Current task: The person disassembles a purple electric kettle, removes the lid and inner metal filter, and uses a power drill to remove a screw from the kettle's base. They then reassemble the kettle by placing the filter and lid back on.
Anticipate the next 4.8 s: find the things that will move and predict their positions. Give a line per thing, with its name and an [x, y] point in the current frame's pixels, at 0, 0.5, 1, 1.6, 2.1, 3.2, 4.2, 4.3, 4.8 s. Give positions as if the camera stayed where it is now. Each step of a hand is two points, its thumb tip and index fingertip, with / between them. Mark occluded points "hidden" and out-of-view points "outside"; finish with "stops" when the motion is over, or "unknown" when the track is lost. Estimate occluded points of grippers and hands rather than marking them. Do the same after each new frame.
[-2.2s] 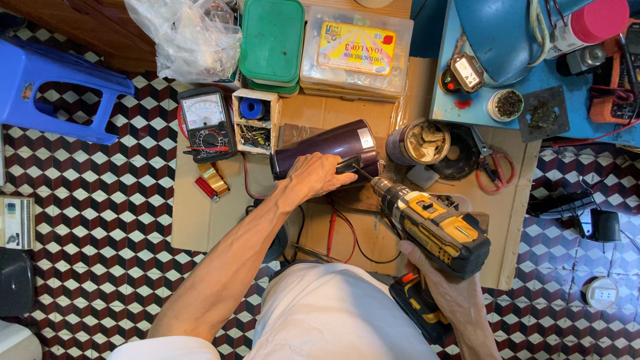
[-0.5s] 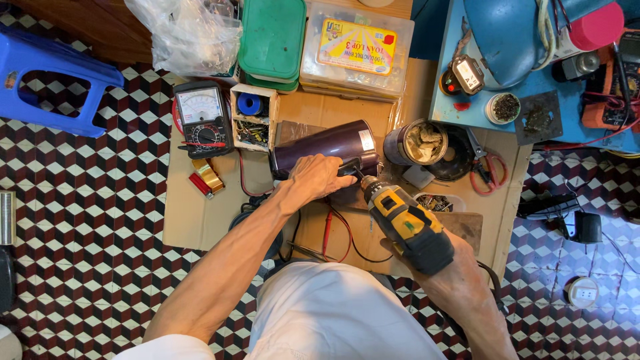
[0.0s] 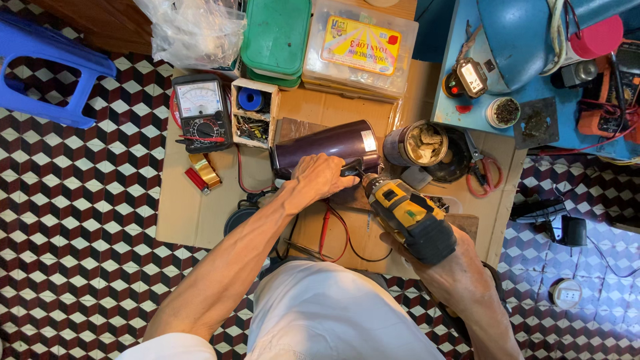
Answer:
purple electric kettle with hinged lid: [326, 148] [327, 147] [329, 147] [330, 147] [331, 146] [347, 148] [355, 151] [355, 151] [341, 159]
yellow and black cordless drill: [412, 220] [407, 217] [405, 215] [406, 217] [388, 232] [513, 274] [476, 248] stops
left hand: [356, 181]/[333, 179] [359, 181]/[335, 178] [361, 182]/[337, 179] [362, 182]/[338, 179] [364, 180]/[337, 178] [356, 190]/[354, 189] [399, 220]/[398, 205] [397, 245]/[397, 237] [302, 161]/[290, 140]
right hand: [384, 241]/[396, 230] [384, 238]/[393, 223] [387, 237]/[391, 212] [393, 235]/[401, 201] [382, 255]/[397, 196] [523, 267]/[496, 258] [481, 211]/[470, 199] [439, 205]/[430, 190] [371, 203]/[365, 195]

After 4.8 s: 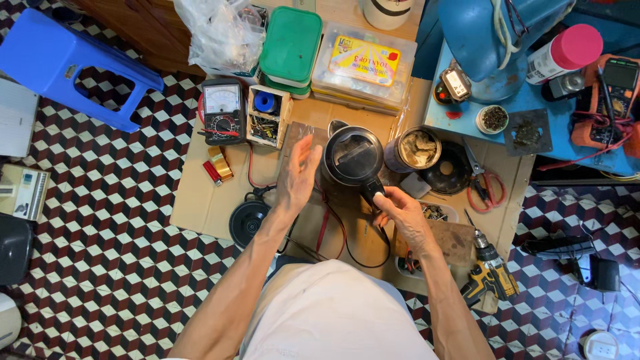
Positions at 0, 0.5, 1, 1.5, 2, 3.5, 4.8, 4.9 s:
purple electric kettle with hinged lid: [353, 159] [344, 153] [346, 152] [349, 149] [349, 148] [354, 144] [349, 149] [350, 150]
left hand: [317, 149]/[309, 136] [328, 147]/[315, 127] [334, 140]/[325, 123] [335, 139]/[328, 123] [332, 140]/[329, 120] [347, 137]/[336, 117] [365, 183]/[363, 161] [369, 206]/[376, 185]
right hand: [377, 197]/[373, 193] [376, 198]/[369, 187] [372, 193]/[366, 187] [377, 195]/[371, 182] [346, 175]/[384, 135] [339, 170]/[374, 120] [370, 202]/[378, 189] [369, 201]/[371, 192]

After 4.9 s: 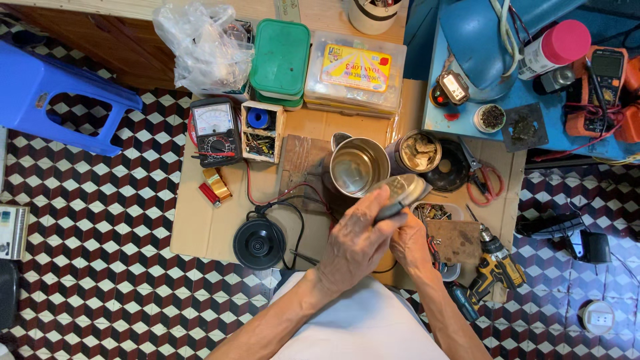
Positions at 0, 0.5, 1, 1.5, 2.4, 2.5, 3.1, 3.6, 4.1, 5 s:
purple electric kettle with hinged lid: [358, 171] [355, 172] [362, 168] [364, 169] [354, 170] [352, 169] [345, 173] [344, 178] [343, 173] [345, 194]
left hand: [389, 232]/[397, 214] [311, 171]/[308, 159] [362, 163]/[346, 134] [363, 165]/[350, 135] [380, 227]/[378, 204] [363, 212]/[367, 196] [381, 202]/[387, 186] [376, 180]/[389, 121] [307, 155]/[317, 149] [323, 186]/[311, 195]
right hand: [380, 218]/[380, 208] [376, 217]/[380, 200] [376, 215]/[381, 200] [376, 214]/[381, 200] [374, 213]/[374, 201] [374, 213]/[374, 202] [382, 206]/[381, 201] [375, 188]/[383, 155] [383, 188]/[384, 173] [383, 154]/[373, 148]

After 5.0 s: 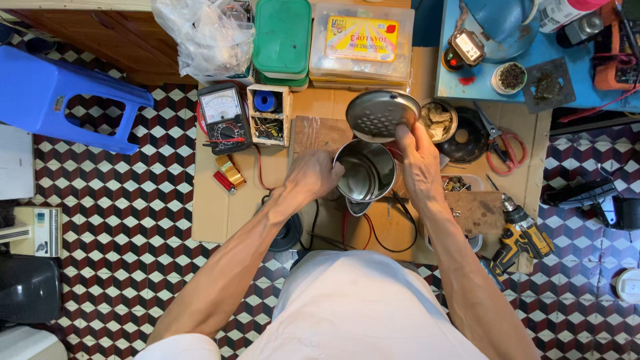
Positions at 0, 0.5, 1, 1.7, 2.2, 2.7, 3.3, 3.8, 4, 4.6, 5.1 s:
purple electric kettle with hinged lid: [364, 171] [363, 217] [369, 228] [378, 233] [378, 234] [381, 228] [383, 219] [384, 226] [386, 223] [380, 201] [373, 181]
left hand: [340, 164]/[328, 174] [346, 205]/[336, 223] [357, 197]/[339, 205] [396, 210]/[343, 201] [400, 216]/[342, 205] [400, 210]/[344, 202] [404, 208]/[348, 204] [403, 206]/[346, 201] [400, 207]/[343, 202] [393, 239]/[343, 179] [349, 155]/[346, 154]
right hand: [403, 126]/[392, 120] [380, 154]/[372, 159] [360, 154]/[355, 170] [358, 172]/[362, 183] [364, 172]/[368, 175] [367, 174]/[375, 178] [370, 171]/[375, 173] [369, 169]/[375, 172] [385, 154]/[380, 164] [428, 184]/[404, 176] [419, 179]/[400, 163]

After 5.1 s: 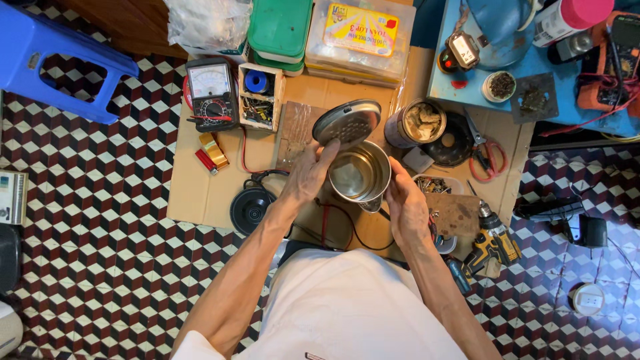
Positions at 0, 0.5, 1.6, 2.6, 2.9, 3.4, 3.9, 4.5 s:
left hand: [334, 144]/[333, 145] [341, 145]/[343, 147] [340, 178]/[340, 149] [355, 222]/[333, 153] [358, 217]/[332, 151] [325, 146]/[337, 118] [337, 199]/[323, 160] [350, 214]/[323, 154]
right hand: [401, 175]/[385, 159] [400, 184]/[385, 165] [394, 195]/[384, 173] [388, 194]/[387, 173] [388, 194]/[385, 174] [382, 202]/[389, 178] [381, 205]/[385, 181] [387, 192]/[383, 177]

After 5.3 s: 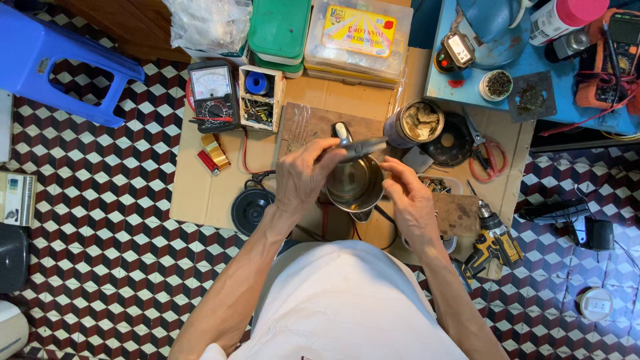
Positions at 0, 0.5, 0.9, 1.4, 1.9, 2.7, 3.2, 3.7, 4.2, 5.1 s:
purple electric kettle with hinged lid: [353, 182] [348, 183] [356, 177] [350, 209] [343, 216] [348, 204] [350, 201] [351, 197] [349, 197] [351, 191]
left hand: [340, 152]/[332, 141] [322, 139]/[330, 141] [336, 176]/[330, 152] [364, 213]/[339, 171] [347, 241]/[335, 179] [349, 223]/[357, 172] [354, 215]/[341, 170] [350, 213]/[341, 170] [341, 221]/[345, 187] [346, 213]/[338, 172]
right hand: [387, 183]/[383, 169] [353, 221]/[365, 160] [351, 211]/[357, 164] [364, 221]/[369, 182] [351, 234]/[357, 189] [352, 208]/[360, 180] [365, 185]/[376, 166] [363, 210]/[377, 169] [360, 221]/[366, 173] [360, 221]/[361, 175]

